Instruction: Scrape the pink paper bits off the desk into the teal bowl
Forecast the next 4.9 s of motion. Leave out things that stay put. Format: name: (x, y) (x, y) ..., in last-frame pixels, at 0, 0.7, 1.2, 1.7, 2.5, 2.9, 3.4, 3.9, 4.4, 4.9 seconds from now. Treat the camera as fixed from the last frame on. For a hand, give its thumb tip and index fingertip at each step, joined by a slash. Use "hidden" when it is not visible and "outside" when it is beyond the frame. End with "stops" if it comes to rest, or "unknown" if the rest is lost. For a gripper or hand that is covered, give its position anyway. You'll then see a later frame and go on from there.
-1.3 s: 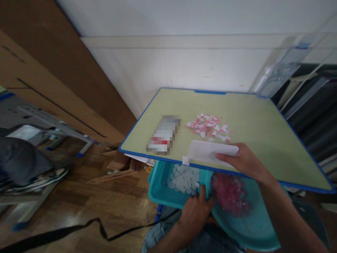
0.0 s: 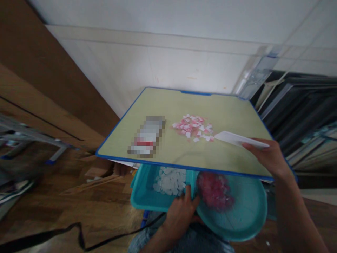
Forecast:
white plastic scraper: (240, 140) (235, 142) (235, 139) (214, 150) (216, 137) (210, 144) (198, 153) (186, 155) (236, 147) (248, 150)
right hand: (243, 145)/(241, 144) (241, 145)/(238, 145) (239, 143)/(236, 143) (218, 151)/(209, 151) (218, 141)/(211, 141) (215, 145)/(208, 146) (202, 155)/(195, 156) (190, 154)/(187, 157) (239, 148)/(235, 148) (252, 153)/(246, 153)

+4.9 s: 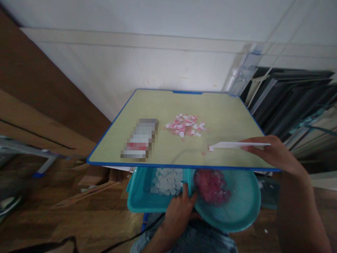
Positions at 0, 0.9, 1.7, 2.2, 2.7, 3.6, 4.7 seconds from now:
white plastic scraper: (240, 145) (192, 146) (188, 149) (221, 130) (216, 134) (210, 146) (194, 152)
right hand: (243, 147)/(237, 147) (198, 146)/(194, 151) (192, 150)/(195, 155) (223, 134)/(223, 136) (221, 136)/(220, 138) (213, 148)/(215, 153) (199, 154)/(201, 158)

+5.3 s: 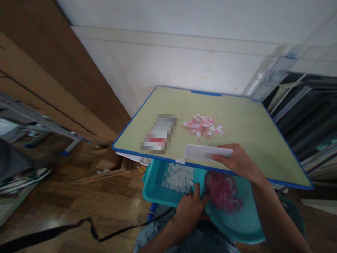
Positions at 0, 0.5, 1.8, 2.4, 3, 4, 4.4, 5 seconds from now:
white plastic scraper: (208, 153) (208, 156) (233, 139) (235, 131) (225, 129) (247, 137) (248, 137) (236, 137)
right hand: (211, 156)/(211, 159) (212, 160)/(212, 164) (237, 143)/(230, 141) (237, 134)/(232, 134) (230, 133)/(224, 132) (251, 142)/(247, 141) (253, 143)/(248, 142) (240, 139)/(237, 140)

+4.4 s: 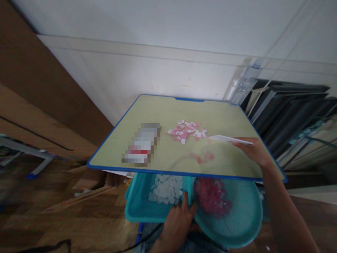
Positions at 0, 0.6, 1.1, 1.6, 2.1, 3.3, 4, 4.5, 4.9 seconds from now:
white plastic scraper: (230, 140) (219, 141) (219, 145) (217, 145) (212, 142) (216, 141) (214, 155) (195, 157) (226, 163)
small bunch of translucent pink bits: (203, 157) (203, 157) (203, 157) (203, 157) (203, 157) (203, 157) (204, 163) (207, 163) (215, 166)
right hand: (234, 145)/(230, 144) (222, 143)/(220, 144) (223, 147)/(222, 147) (220, 147)/(216, 147) (215, 145)/(211, 144) (219, 145)/(215, 144) (223, 155)/(213, 155) (204, 154)/(198, 155) (239, 159)/(228, 162)

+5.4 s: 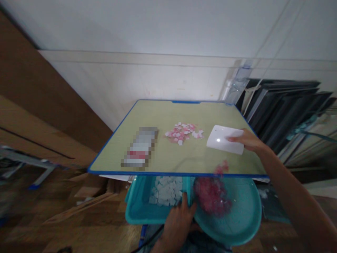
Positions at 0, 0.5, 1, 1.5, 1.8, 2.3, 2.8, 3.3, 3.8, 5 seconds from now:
white plastic scraper: (225, 140) (223, 154) (226, 160) (222, 145) (219, 136) (210, 134) (212, 140) (211, 139) (218, 144) (203, 145)
small bunch of translucent pink bits: (222, 168) (222, 171) (223, 178) hidden hidden hidden hidden hidden hidden hidden
right hand: (229, 141)/(227, 138) (226, 155)/(226, 155) (230, 163)/(229, 161) unknown

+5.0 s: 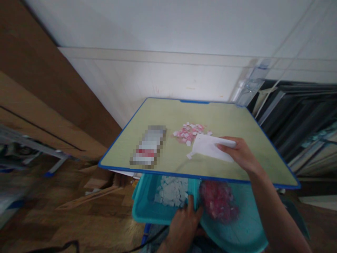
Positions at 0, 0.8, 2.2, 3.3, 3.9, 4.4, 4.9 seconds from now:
white plastic scraper: (213, 148) (206, 156) (207, 143) (201, 151) (198, 159) (197, 157) (210, 139)
right hand: (218, 146)/(216, 146) (211, 155)/(209, 154) (212, 143)/(209, 143) (204, 150)/(201, 150) (201, 158)/(198, 158) (200, 158)/(197, 158) (214, 138)/(212, 136)

